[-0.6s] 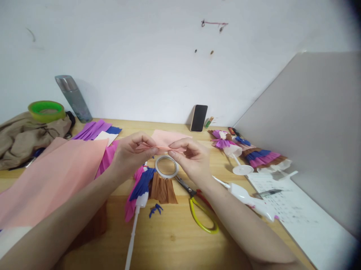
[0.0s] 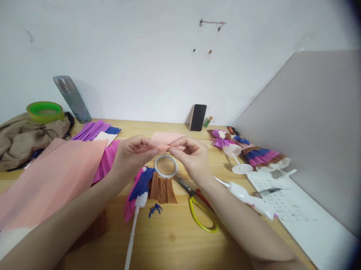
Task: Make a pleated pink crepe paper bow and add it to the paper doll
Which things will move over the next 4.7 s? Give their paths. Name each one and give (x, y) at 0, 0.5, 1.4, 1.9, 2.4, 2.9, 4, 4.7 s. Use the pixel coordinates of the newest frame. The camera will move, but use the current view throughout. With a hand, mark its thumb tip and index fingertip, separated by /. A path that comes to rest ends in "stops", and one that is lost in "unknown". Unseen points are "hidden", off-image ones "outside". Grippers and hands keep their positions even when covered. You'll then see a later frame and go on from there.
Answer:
left hand: (166, 150)/(156, 150) (161, 149)/(154, 148) (159, 148)/(153, 148) (159, 148)/(155, 140) (158, 148)/(155, 140) (157, 147)/(155, 143) (157, 145)/(153, 145) (159, 146)/(152, 147)
right hand: (168, 148)/(170, 151) (167, 149)/(172, 150) (166, 148)/(174, 150) (167, 149)/(171, 140) (168, 148)/(170, 140) (169, 147)/(169, 140) (169, 145)/(170, 146) (168, 146)/(172, 147)

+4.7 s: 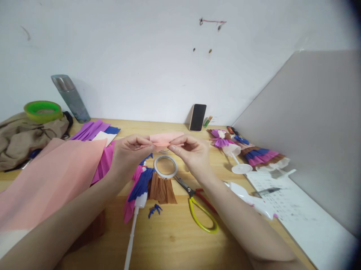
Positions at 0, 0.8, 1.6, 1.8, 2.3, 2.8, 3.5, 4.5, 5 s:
small pink crepe paper piece: (161, 141) (161, 146) (162, 145) (161, 145) (162, 145) (162, 145) (162, 148) (163, 155) (159, 154)
left hand: (158, 146)/(152, 147) (168, 152)/(161, 150) (156, 145)/(155, 147) (156, 143)/(157, 148) (159, 148)/(158, 144) (161, 148)/(158, 145) (164, 150)/(163, 147) (164, 154)/(164, 152) (159, 149)/(158, 146)
right hand: (168, 146)/(171, 147) (162, 154)/(165, 145) (171, 144)/(173, 144) (171, 144)/(173, 143) (173, 145)/(174, 132) (166, 151)/(171, 145) (167, 149)/(172, 154) (161, 153)/(164, 152) (171, 147)/(173, 153)

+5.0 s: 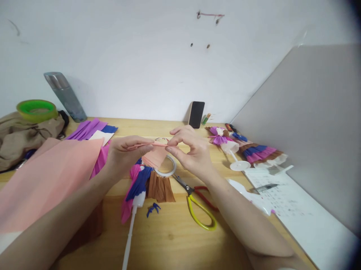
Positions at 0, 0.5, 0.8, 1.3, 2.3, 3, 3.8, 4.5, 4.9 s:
small pink crepe paper piece: (156, 153) (153, 145) (156, 148) (158, 147) (160, 145) (161, 148) (160, 146) (159, 142) (160, 142)
left hand: (156, 147)/(155, 144) (145, 139)/(144, 139) (152, 143)/(150, 141) (155, 147)/(154, 144) (157, 152)/(153, 130) (156, 149)/(158, 153) (161, 152)/(160, 146) (156, 147)/(155, 144) (156, 146)/(152, 146)
right hand: (168, 145)/(170, 151) (174, 142)/(174, 126) (161, 151)/(163, 132) (160, 155)/(166, 136) (164, 146)/(170, 147) (162, 150)/(163, 152) (163, 148)/(168, 149) (165, 145)/(170, 144) (168, 144)/(173, 147)

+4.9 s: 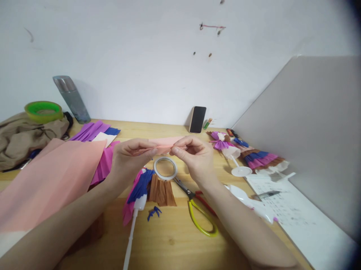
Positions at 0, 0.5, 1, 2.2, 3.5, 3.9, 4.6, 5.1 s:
left hand: (160, 149)/(156, 149) (162, 151)/(154, 139) (158, 150)/(157, 143) (157, 150)/(157, 142) (158, 149)/(156, 148) (157, 149)/(156, 151) (157, 149)/(156, 142) (156, 148)/(155, 144)
right hand: (172, 148)/(177, 150) (171, 148)/(176, 153) (172, 149)/(176, 151) (171, 147)/(179, 150) (172, 147)/(178, 150) (172, 147)/(178, 151) (173, 146)/(169, 142) (173, 146)/(171, 146)

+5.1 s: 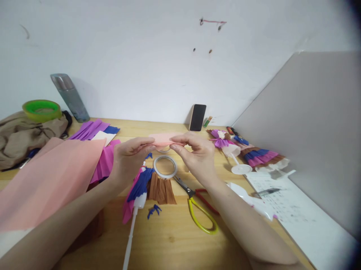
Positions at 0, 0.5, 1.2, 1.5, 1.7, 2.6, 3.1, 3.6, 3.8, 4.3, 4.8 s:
small pink crepe paper piece: (162, 140) (164, 138) (164, 139) (165, 140) (164, 140) (162, 141) (165, 137) (169, 133) (170, 135) (167, 134) (164, 137)
right hand: (172, 144)/(170, 144) (171, 143)/(178, 148) (171, 145)/(180, 151) (171, 144)/(180, 152) (172, 144)/(176, 145) (172, 144)/(169, 144) (173, 142)/(175, 146) (173, 143)/(180, 147) (173, 143)/(179, 147) (174, 144)/(172, 139) (174, 142)/(171, 145)

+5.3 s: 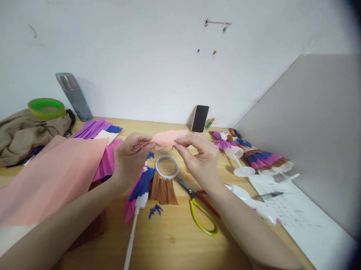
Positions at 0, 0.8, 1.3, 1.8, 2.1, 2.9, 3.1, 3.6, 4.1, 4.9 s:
left hand: (153, 143)/(153, 142) (156, 143)/(155, 145) (153, 143)/(154, 149) (152, 141)/(157, 143) (152, 141)/(154, 145) (151, 145)/(151, 153) (149, 144)/(157, 141) (145, 146)/(156, 151) (157, 148)/(157, 156) (161, 151)/(159, 156)
right hand: (178, 143)/(176, 148) (179, 143)/(178, 149) (177, 145)/(177, 151) (177, 145)/(177, 152) (177, 144)/(177, 152) (174, 146)/(178, 149) (174, 147)/(177, 151) (173, 150)/(174, 157) (172, 151)/(173, 156) (169, 152)/(172, 157)

